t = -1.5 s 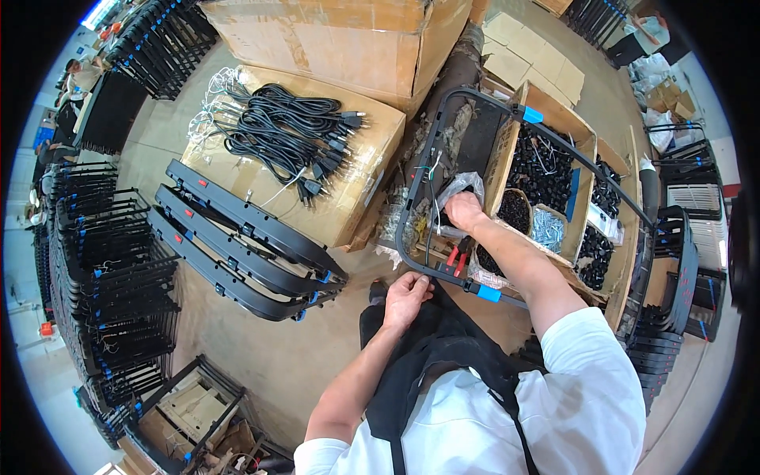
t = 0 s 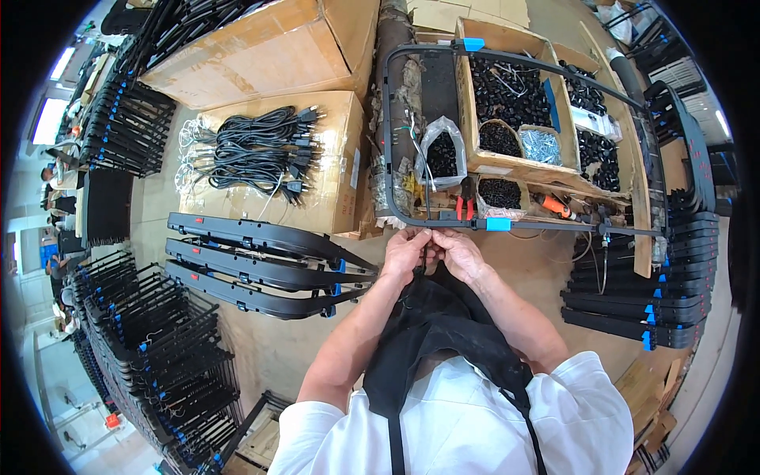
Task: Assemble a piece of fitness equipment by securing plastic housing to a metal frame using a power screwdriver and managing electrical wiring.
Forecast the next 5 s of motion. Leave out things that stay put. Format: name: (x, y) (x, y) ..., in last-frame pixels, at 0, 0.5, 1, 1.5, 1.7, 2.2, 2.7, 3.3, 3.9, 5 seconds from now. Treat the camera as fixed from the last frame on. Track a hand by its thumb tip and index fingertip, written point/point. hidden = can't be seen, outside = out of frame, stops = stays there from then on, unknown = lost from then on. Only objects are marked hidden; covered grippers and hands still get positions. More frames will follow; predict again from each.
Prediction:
red-handled pliers: (464, 201) (464, 201) (464, 201) (464, 201) (464, 201) (464, 201) (483, 196) (448, 267) (434, 262) (432, 250)
black power cord with white wire ends: (427, 226) (432, 217) (429, 217) (425, 233) (423, 235) (430, 225) (446, 232) (428, 234) (417, 233) (417, 215)
left hand: (428, 229)/(430, 233) (430, 238)/(433, 240) (429, 241)/(431, 234) (425, 242)/(429, 241) (424, 244)/(429, 243) (421, 245)/(426, 243) (444, 243)/(448, 246) (427, 243)/(436, 246) (420, 240)/(427, 248) (433, 188)/(420, 189)
right hand: (435, 232)/(428, 232) (432, 235)/(422, 226) (432, 239)/(426, 233) (434, 238)/(425, 232) (431, 240)/(423, 237) (435, 263)/(422, 246) (480, 200)/(485, 200) (454, 285)/(459, 257) (448, 290)/(451, 247) (422, 280)/(433, 241)

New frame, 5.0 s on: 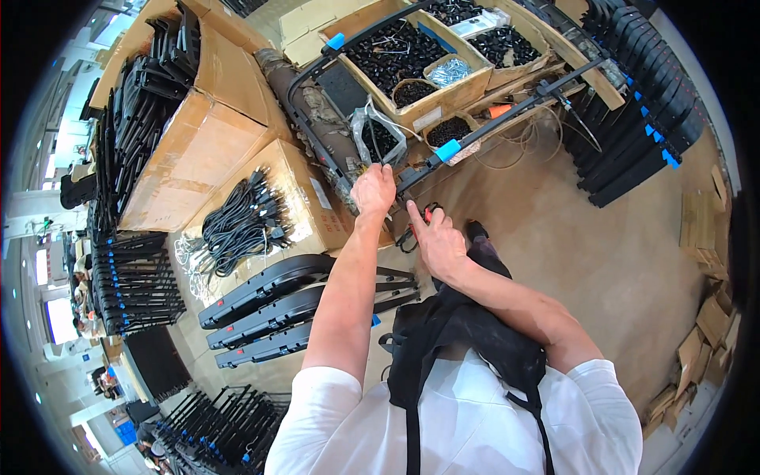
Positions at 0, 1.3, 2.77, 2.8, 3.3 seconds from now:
red-handled pliers: (424, 215) (442, 182) (422, 162) stops
black plastic housing panel: hidden (134, 102) (94, 132) (95, 126) (106, 30)
left hand: (387, 165)/(380, 175) (347, 145)/(342, 149) (103, 133)/(102, 143) (102, 130)/(100, 140) (99, 92)/(104, 93)
right hand: (431, 244)/(414, 205) (432, 192)/(441, 182) (477, 173)/(468, 167) (473, 171)/(463, 165) (316, 28)/(308, 28)

